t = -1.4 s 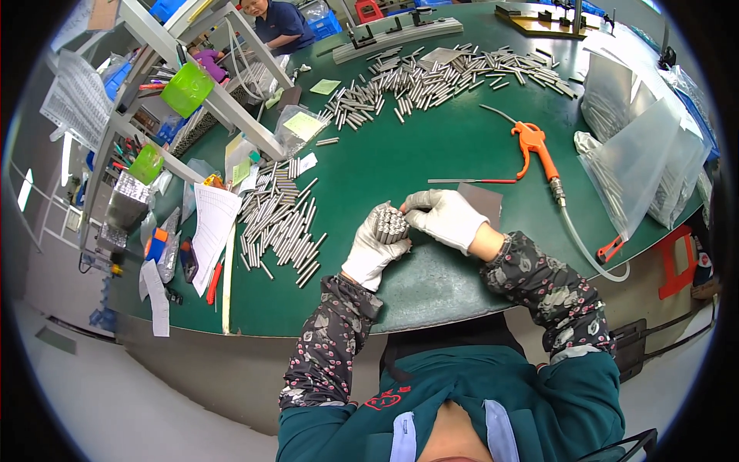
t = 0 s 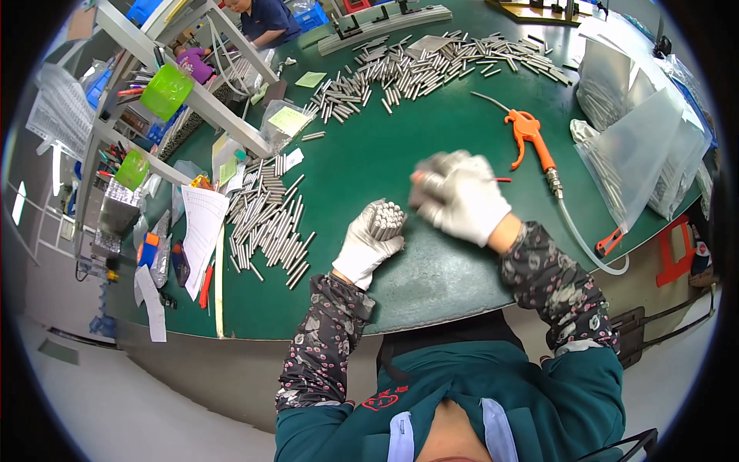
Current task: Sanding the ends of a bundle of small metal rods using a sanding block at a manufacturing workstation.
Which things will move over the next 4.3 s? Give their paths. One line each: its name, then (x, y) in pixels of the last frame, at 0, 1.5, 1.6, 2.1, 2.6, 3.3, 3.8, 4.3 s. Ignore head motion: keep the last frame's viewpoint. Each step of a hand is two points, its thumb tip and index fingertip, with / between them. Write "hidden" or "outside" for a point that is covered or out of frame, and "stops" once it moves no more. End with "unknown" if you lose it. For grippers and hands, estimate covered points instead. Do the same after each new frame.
right hand: (424, 205)/(423, 180) (411, 222)/(407, 214) stops

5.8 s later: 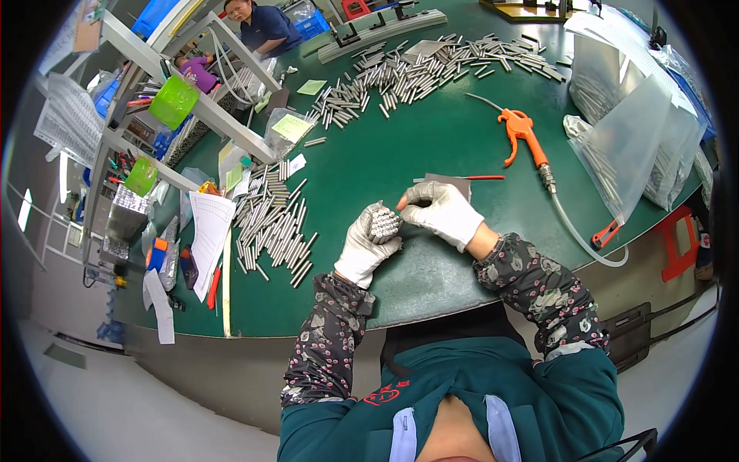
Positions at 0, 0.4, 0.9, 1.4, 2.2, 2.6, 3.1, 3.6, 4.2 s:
left hand: (402, 244)/(387, 207) (398, 243)/(379, 201) (400, 244)/(380, 202) (397, 229)/(386, 205) (399, 235)/(387, 207) (400, 241)/(386, 208) stops

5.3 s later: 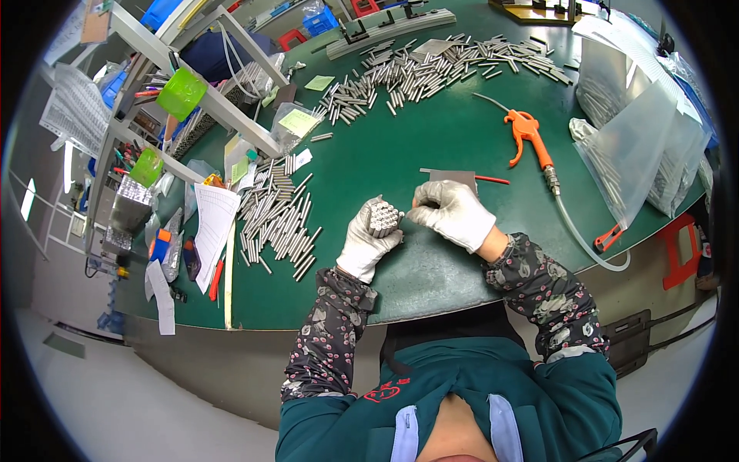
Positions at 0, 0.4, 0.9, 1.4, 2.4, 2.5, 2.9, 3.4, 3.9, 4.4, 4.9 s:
left hand: (402, 238)/(386, 199) (402, 237)/(384, 198) (403, 235)/(384, 195) (402, 238)/(385, 198) (406, 242)/(397, 208) stops
right hand: (416, 215)/(418, 212) (433, 218)/(427, 219) (418, 215)/(420, 215) (416, 214)/(415, 211) (408, 218)/(406, 218) stops

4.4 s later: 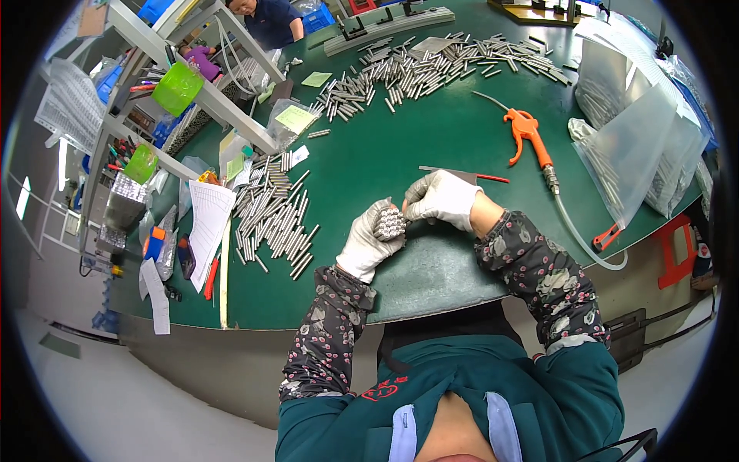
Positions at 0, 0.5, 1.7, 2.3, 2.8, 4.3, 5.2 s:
right hand: (406, 217)/(407, 215) (406, 213)/(407, 211) (408, 214)/(407, 209) (407, 217)/(408, 207) (404, 216)/(408, 209) (408, 216)/(408, 209) (404, 211)/(398, 203)

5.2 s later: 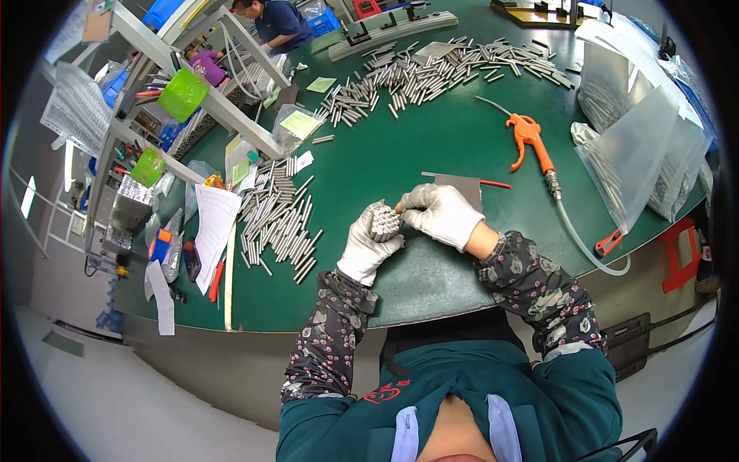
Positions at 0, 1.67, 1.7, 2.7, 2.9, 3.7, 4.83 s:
bundle of small metal rods: (385, 223) (385, 219) (385, 219) (372, 215) (371, 213) (378, 205) (377, 212)
left hand: (404, 242)/(389, 205) (404, 241)/(388, 203) (404, 241)/(388, 203) (398, 231)/(379, 197) (396, 228)/(378, 197) (403, 221)/(387, 193) (397, 224)/(376, 192)
right hand: (405, 217)/(400, 209) (405, 214)/(400, 206) (405, 213)/(400, 206) (393, 223)/(392, 212) (388, 224)/(387, 211) (390, 184)/(391, 180) (396, 212)/(390, 201)

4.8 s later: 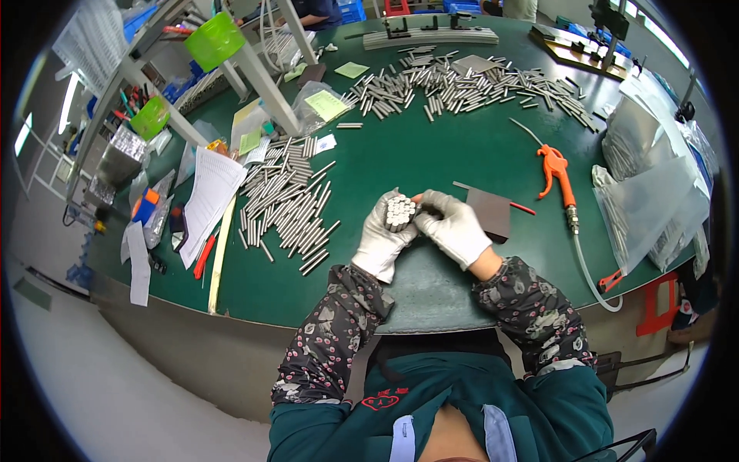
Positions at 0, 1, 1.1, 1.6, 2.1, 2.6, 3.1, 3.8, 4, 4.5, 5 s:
left hand: (418, 228)/(403, 191) (417, 230)/(402, 195) (416, 230)/(401, 195) (411, 229)/(396, 194) (411, 227)/(398, 194) (412, 225)/(403, 197) (414, 228)/(403, 195) (408, 211)/(406, 204) (413, 220)/(408, 201) (414, 229)/(403, 199) (411, 227)/(401, 202)

